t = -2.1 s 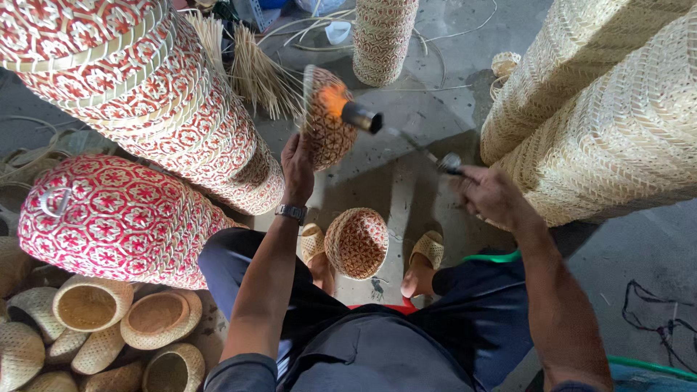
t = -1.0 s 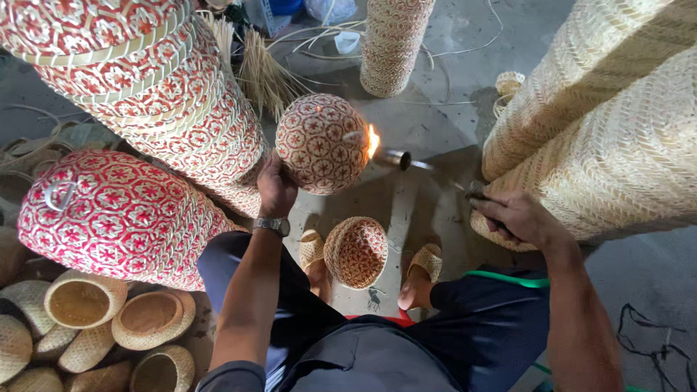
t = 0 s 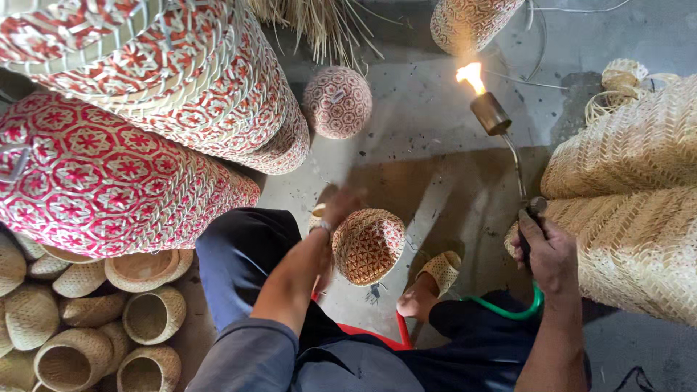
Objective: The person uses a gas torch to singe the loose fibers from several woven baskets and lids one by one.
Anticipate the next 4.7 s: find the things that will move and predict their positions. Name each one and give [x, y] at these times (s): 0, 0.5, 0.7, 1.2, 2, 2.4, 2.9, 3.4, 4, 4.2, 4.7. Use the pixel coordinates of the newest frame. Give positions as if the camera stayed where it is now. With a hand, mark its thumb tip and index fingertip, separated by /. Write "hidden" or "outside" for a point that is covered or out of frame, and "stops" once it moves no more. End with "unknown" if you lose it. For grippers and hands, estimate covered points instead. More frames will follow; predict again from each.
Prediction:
gas torch: [515, 161] [502, 163] [503, 162] [516, 176] [447, 200] [486, 218] [484, 226] [487, 229] [451, 245] [463, 228] [480, 225]
red-patterned woven dome lid: [368, 246] [370, 256] [368, 257] [369, 231] [394, 240] [384, 186] [355, 171] [346, 143] [348, 122] [345, 127] [350, 132]
red-patterned woven dome lid: hidden hidden hidden hidden [440, 356] outside stops
left hand: [361, 190]/[348, 182] [373, 261]/[380, 247] [363, 266]/[368, 257] [374, 257]/[375, 255] [420, 265]/[426, 257] [365, 201]/[370, 192] [314, 151]/[316, 167] [280, 141]/[293, 137] [290, 139]/[308, 126] [291, 137]/[307, 125] [297, 140]/[306, 153]
right hand: [525, 218]/[516, 232] [513, 220]/[506, 228] [515, 222]/[506, 222] [494, 237]/[502, 247] [429, 244]/[452, 248] [489, 263]/[482, 271] [518, 286]/[523, 310] [525, 291]/[525, 312] [493, 293]/[487, 299] [493, 283]/[494, 298] [510, 282]/[502, 297]

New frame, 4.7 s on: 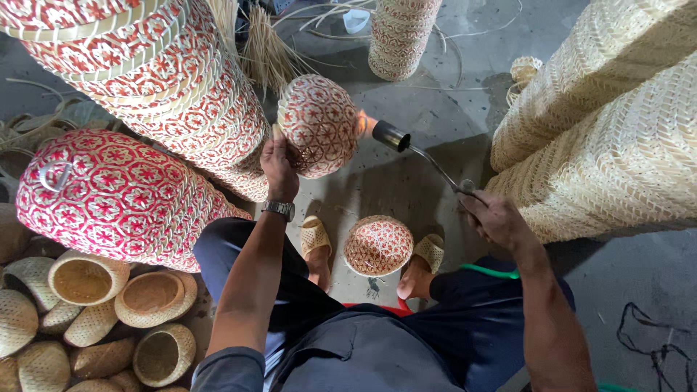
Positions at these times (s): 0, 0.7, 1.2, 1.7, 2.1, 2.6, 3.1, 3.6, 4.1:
gas torch: [431, 162] [419, 156] [424, 176] [451, 149] [444, 144] [432, 118] [451, 103] [423, 128] [417, 144]
red-patterned woven dome lid: [318, 126] [343, 136] [326, 126] [342, 137] [327, 118] [360, 124] [389, 144] [397, 205] [379, 163]
left hand: [277, 134]/[286, 144] [324, 146]/[332, 147] [291, 134]/[298, 124] [305, 138]/[313, 134] [341, 163]/[345, 163] [360, 187]/[365, 182] [403, 209]/[410, 195] [358, 178]/[367, 167] [335, 177]/[337, 182]
right hand: [465, 198]/[465, 216] [453, 190]/[454, 198] [457, 203]/[462, 223] [486, 176]/[492, 208] [479, 177]/[485, 197] [460, 158]/[450, 144] [437, 161]/[447, 169] [444, 181]/[451, 180] [438, 187]/[444, 184]

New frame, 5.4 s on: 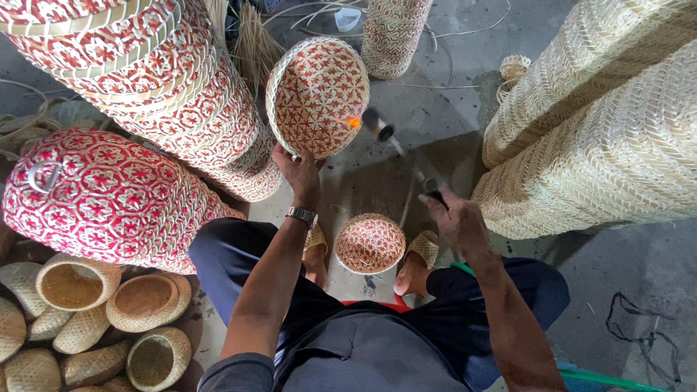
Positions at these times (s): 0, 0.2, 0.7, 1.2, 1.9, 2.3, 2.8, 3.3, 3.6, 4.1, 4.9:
gas torch: [405, 158] [412, 151] [426, 142] [402, 164] [431, 145] [400, 147] [459, 120] [452, 108] [450, 109] [450, 105] [436, 113]
red-patterned woven dome lid: [318, 98] [325, 103] [335, 113] [366, 122] [361, 128] [365, 135] [325, 155] [341, 182] [344, 182] [347, 137] [293, 106]
left hand: [307, 151]/[287, 140] [308, 150]/[289, 137] [307, 149]/[300, 130] [331, 157]/[324, 141] [323, 149]/[326, 143] [324, 156]/[329, 144] [317, 187]/[302, 163] [344, 201]/[329, 179] [349, 197]/[337, 184] [338, 135]/[338, 137] [317, 143]/[303, 125]
right hand: [426, 201]/[433, 197] [437, 193]/[439, 189] [446, 184]/[450, 182] [417, 193]/[425, 191] [444, 189]/[447, 194] [423, 187]/[423, 184] [470, 160]/[472, 180] [465, 144]/[464, 160] [463, 143]/[466, 159] [463, 141]/[464, 156] [450, 145]/[450, 153]

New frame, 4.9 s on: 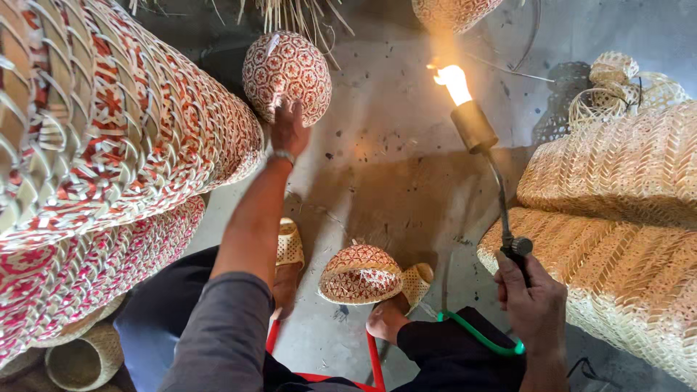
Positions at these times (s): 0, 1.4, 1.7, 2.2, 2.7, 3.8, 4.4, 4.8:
gas torch: [500, 191] [423, 283] [442, 323] [397, 330] [404, 315] [430, 308] [380, 338] [431, 333]
red-patterned woven dome lid: [286, 78] [207, 303] stops
red-patterned woven dome lid: [360, 274] [378, 200] [357, 196] [323, 201] [344, 222] [370, 248] [326, 204] [319, 203]
left hand: [315, 126]/[300, 96] [341, 246]/[342, 215] [321, 255]/[315, 216] [291, 270]/[274, 220] [304, 286]/[298, 238] [311, 277]/[315, 249] [279, 266]/[267, 225] [274, 264]/[249, 220]
right hand: [503, 258]/[498, 262] [440, 347]/[450, 328] [449, 385]/[459, 366] [415, 388]/[433, 358] [422, 387]/[437, 356] [441, 380]/[454, 363] outside/[413, 371] outside/[450, 379]

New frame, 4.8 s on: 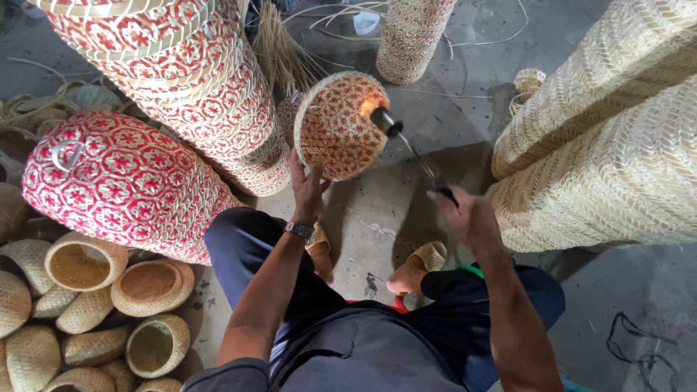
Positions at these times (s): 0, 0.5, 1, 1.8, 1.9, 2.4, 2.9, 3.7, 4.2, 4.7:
gas torch: [415, 156] [444, 143] [469, 112] [390, 171] [379, 186] [398, 184] [438, 173] [431, 158] [464, 173] [450, 174]
red-patterned woven dome lid: [341, 126] [348, 133] [410, 148] [360, 140] [348, 130] [334, 119] [342, 125] [360, 144] [347, 171] [357, 134]
left hand: [319, 161]/[301, 144] [340, 173]/[324, 162] [393, 194]/[378, 181] [337, 175]/[326, 155] [330, 168]/[313, 151] [321, 159]/[302, 142] [313, 151]/[309, 133] [326, 136]/[318, 126] [335, 129]/[332, 119] [357, 123]/[351, 107]
right hand: [435, 199]/[437, 195] [451, 189]/[453, 211] [455, 168]/[462, 174] [414, 211]/[420, 209] [412, 218]/[415, 211] [425, 223]/[429, 221] [462, 210]/[465, 226] [455, 198]/[451, 201] [492, 213]/[490, 226] [485, 216]/[488, 235]

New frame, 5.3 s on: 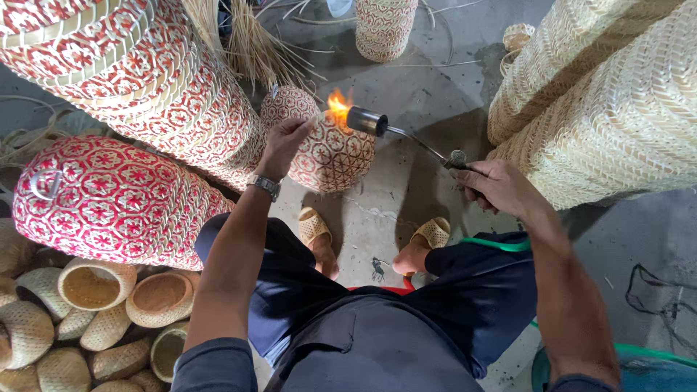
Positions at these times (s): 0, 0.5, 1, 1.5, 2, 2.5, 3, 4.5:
gas torch: [421, 144] [432, 145] [436, 147] [439, 148] [421, 165] [436, 142] [411, 147] [478, 83]
red-patterned woven dome lid: [331, 152] [318, 144] [314, 126] [317, 123] [313, 111] [322, 121] [322, 126] [331, 116]
left hand: [309, 125]/[314, 128] [271, 128]/[278, 133] [258, 139]/[273, 129] [267, 139]/[280, 127] [272, 134]/[278, 125] [279, 130]/[287, 134] [297, 133]/[303, 128] [297, 127]/[301, 124]
right hand: [458, 173]/[468, 196] [466, 172]/[476, 195] [472, 178]/[482, 201] [472, 179]/[479, 201] [458, 191]/[467, 211] [468, 170]/[476, 194] [444, 180]/[454, 196] [496, 127]/[495, 149]

